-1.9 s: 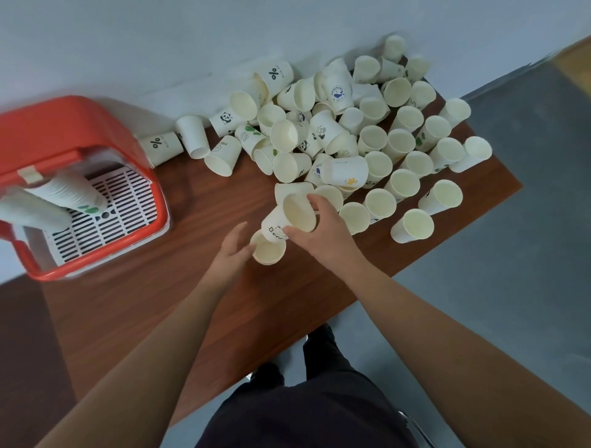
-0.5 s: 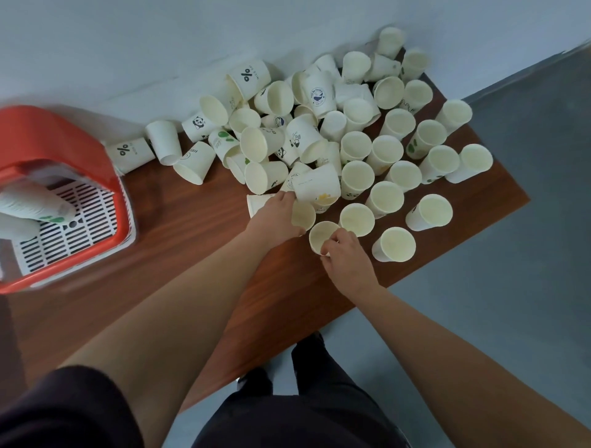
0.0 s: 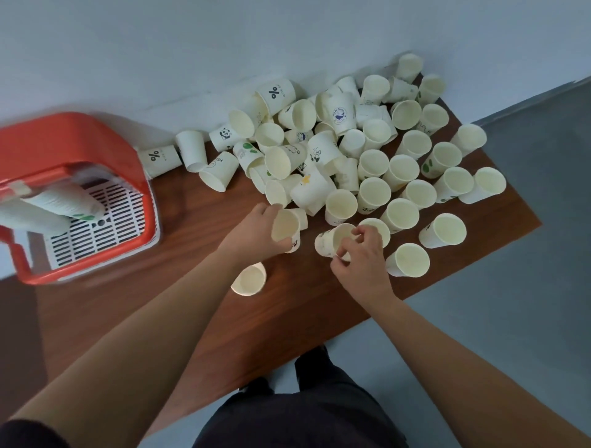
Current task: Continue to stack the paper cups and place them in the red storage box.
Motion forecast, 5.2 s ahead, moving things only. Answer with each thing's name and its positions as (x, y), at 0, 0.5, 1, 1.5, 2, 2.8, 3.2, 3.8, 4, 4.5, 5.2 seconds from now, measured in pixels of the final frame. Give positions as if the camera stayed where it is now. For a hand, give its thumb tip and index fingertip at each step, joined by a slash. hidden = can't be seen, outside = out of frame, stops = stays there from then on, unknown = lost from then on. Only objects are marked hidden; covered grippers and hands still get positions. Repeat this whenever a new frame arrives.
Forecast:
paper cup with dark print: (286, 229) (216, 269) hidden hidden hidden hidden hidden hidden hidden hidden hidden
white paper cup: (334, 241) (279, 246) (241, 261) (234, 281) hidden hidden hidden hidden hidden hidden hidden
paper cup with percent sign: (299, 219) (299, 219) (299, 219) (299, 219) (290, 227) (236, 220) (241, 271) hidden hidden hidden hidden
paper cup with small lettering: (340, 206) (340, 206) (340, 206) (340, 206) (339, 205) (322, 203) (292, 229) (256, 271) (249, 281) hidden hidden
paper cup with yellow print: (312, 191) (312, 191) (312, 191) (312, 191) (312, 191) (312, 191) (312, 191) (312, 191) (312, 191) (312, 191) (305, 217)
white paper cup: (374, 232) (374, 232) (374, 232) (374, 232) (374, 232) (374, 232) (374, 232) (374, 232) (374, 232) (374, 232) (359, 236)
left hand: (290, 239)/(281, 203) (236, 272)/(228, 234) (224, 273)/(222, 246) (236, 270)/(240, 260) (286, 231)/(272, 207) (234, 223)/(222, 194) (246, 284)/(247, 242) (214, 257)/(222, 240) (229, 282)/(237, 263) (236, 268)/(242, 251) (304, 208)/(302, 201)
right hand: (337, 259)/(341, 258) (291, 255)/(293, 250) (259, 262)/(278, 224) (239, 294)/(245, 247) (336, 218)/(344, 207) (313, 221)/(320, 220) (285, 237)/(302, 216) (237, 292)/(257, 239) (236, 306)/(248, 253) (266, 288)/(283, 250) (365, 260)/(365, 252)

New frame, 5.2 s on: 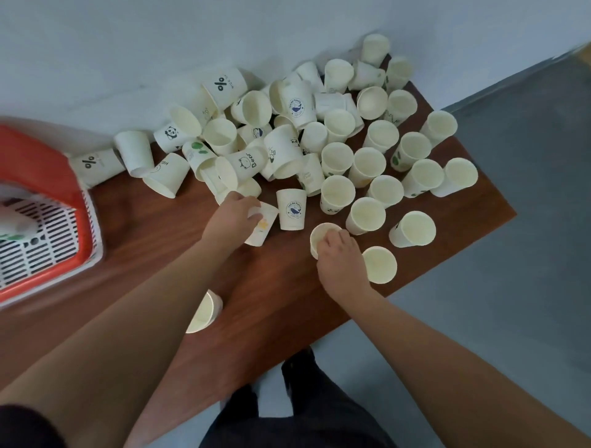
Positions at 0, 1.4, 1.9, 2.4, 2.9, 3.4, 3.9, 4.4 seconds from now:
paper cup with yellow print: (261, 224) (174, 313) hidden hidden hidden hidden hidden hidden
white paper cup: (325, 239) (260, 237) (227, 286) (217, 299) hidden hidden hidden hidden
paper cup with blue logo: (292, 209) (292, 209) (292, 209) (292, 209) (292, 209) (273, 231) (271, 235) (259, 242)
white paper cup: (244, 190) (244, 190) (244, 190) (244, 190) (244, 190) (241, 196) (226, 210) (172, 255)
left hand: (259, 214)/(258, 205) (179, 342)/(174, 282) (193, 346)/(183, 284) (177, 320)/(183, 293) (197, 246)/(201, 242) (243, 207)/(214, 193) (221, 208)/(204, 197) (155, 259)/(146, 228)
right hand: (328, 267)/(328, 259) (219, 268)/(248, 229) (177, 336)/(200, 269) (181, 343)/(198, 282) (262, 251)/(284, 224) (280, 248)/(290, 215) (269, 241)/(275, 208) (251, 242)/(268, 205)

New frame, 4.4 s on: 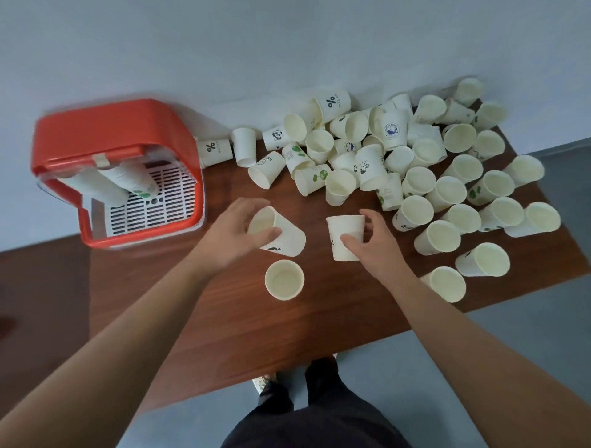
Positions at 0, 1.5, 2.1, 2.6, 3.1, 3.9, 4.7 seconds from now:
paper cup with blue logo: (346, 237) (286, 278) hidden hidden hidden hidden hidden
paper cup with black lettering: (340, 186) (340, 186) (342, 184) (328, 194) (271, 243) hidden hidden
paper cup with panda print: (413, 213) (413, 213) (410, 209) (387, 218) (335, 225) (296, 265) hidden
left hand: (279, 228)/(271, 204) (268, 272)/(269, 248) (336, 196)/(334, 183) (330, 198)/(320, 204) (276, 261)/(264, 242) (260, 282)/(263, 257) (284, 214)/(279, 204)
right hand: (344, 235)/(362, 207) (294, 287)/(303, 252) (401, 211)/(409, 207) (397, 216)/(401, 218) (341, 235)/(347, 238) (290, 284)/(305, 232) (351, 222)/(362, 209)

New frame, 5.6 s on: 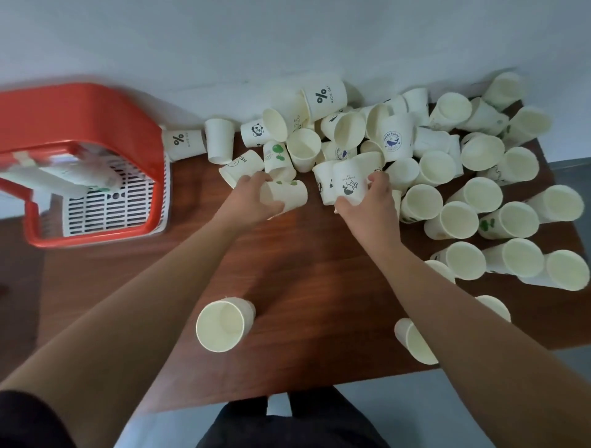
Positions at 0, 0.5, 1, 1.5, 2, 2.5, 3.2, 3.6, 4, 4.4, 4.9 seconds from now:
stack of white paper cups: (225, 323) (225, 323) (225, 323) (237, 318) (160, 274) (33, 209) (109, 178) (116, 169) stops
paper cup with green circles: (284, 196) (180, 302) (228, 315) hidden hidden hidden hidden hidden hidden hidden hidden
paper cup with black drawing: (355, 178) (301, 216) (263, 264) (253, 303) hidden hidden hidden hidden hidden hidden hidden
left hand: (281, 205)/(270, 180) (189, 330)/(186, 263) (235, 350)/(238, 287) (248, 337)/(254, 283) (159, 301)/(153, 259) (52, 243)/(33, 206) (107, 199)/(101, 174) (103, 187)/(100, 165) (104, 189)/(106, 167) (87, 200)/(93, 187) (223, 183)/(210, 168)
right hand: (342, 199)/(369, 180) (298, 232)/(317, 207) (253, 277)/(282, 246) (237, 316)/(254, 268) (173, 276)/(183, 256) (38, 237)/(48, 205) (114, 189)/(120, 176) (121, 188)/(134, 164) (125, 177)/(134, 164) (139, 203)/(140, 188) (263, 180)/(278, 156)

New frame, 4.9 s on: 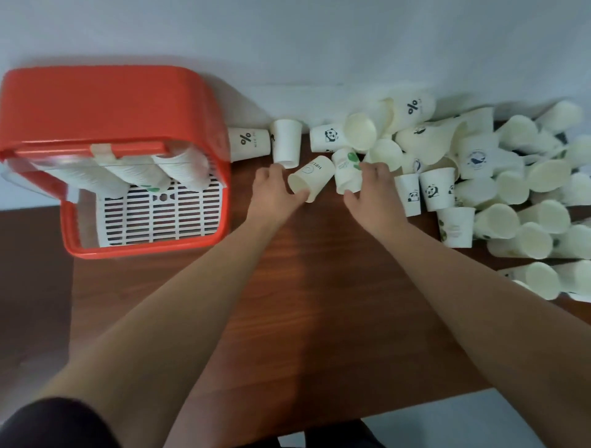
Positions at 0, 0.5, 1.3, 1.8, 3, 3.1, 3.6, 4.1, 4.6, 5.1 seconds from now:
paper cup with smiley print: (311, 177) (292, 191) (84, 228) (119, 217) (105, 221) stops
paper cup with green leaves: (347, 171) (340, 181) (198, 219) (153, 212) (90, 214) stops
white printed paper cup: (533, 280) (533, 280) (533, 280) (533, 280) (533, 280) (533, 280) (533, 280) (533, 280) (508, 295) (412, 258)
white paper cup: (512, 362) (512, 362) (512, 362) (512, 362) (512, 362) (512, 362) (512, 362) (512, 362) (511, 359) (484, 311)
left hand: (306, 192)/(285, 174) (302, 204)/(277, 182) (81, 240)/(39, 207) (118, 236)/(87, 196) (61, 252)/(49, 224) (55, 260)/(49, 236) (371, 276)/(361, 259) (506, 325)/(517, 273) (513, 321)/(503, 290) (425, 276)/(407, 229)
right hand: (349, 191)/(363, 167) (339, 199)/(358, 184) (195, 228)/(222, 198) (138, 221)/(156, 178) (120, 237)/(138, 208) (168, 248)/(183, 222) (474, 293)/(485, 269) (550, 358)/(563, 333) (509, 377)/(522, 335) (484, 330)/(493, 286)

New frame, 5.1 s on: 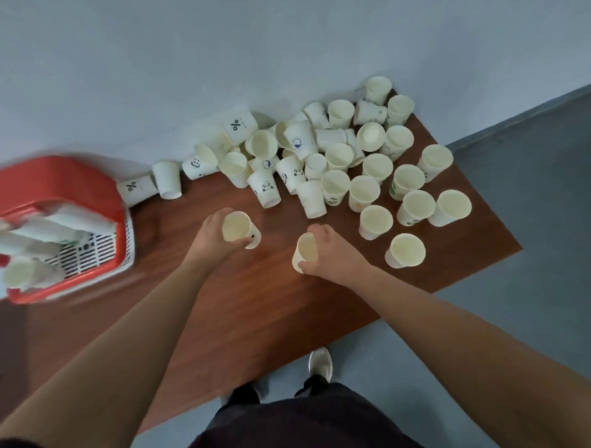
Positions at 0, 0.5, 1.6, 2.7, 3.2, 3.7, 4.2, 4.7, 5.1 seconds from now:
white printed paper cup: (241, 230) outside (30, 277) hidden hidden hidden hidden hidden hidden
white paper cup: (307, 252) (121, 253) (21, 260) (17, 277) stops
paper cup with percent sign: (137, 189) (137, 189) (137, 189) (137, 189) (137, 189) (146, 187) (154, 201) (109, 271) (93, 320)
plain white paper cup: (211, 148) (211, 148) (211, 148) (211, 148) (211, 148) (216, 147) (213, 158) (167, 248) (145, 289)
left hand: (251, 240)/(233, 210) outside (20, 293)/(1, 262) outside (139, 230)/(138, 219) (136, 198)/(137, 185) (163, 206)/(143, 200) (104, 263)/(113, 265) (97, 326)/(89, 312)
right hand: (299, 265)/(308, 232) (91, 272)/(96, 230) outside (22, 278)/(42, 257) (188, 182)/(197, 162) (199, 176)/(199, 168) (222, 167)/(210, 157) (165, 227)/(157, 233) (125, 283)/(134, 278)

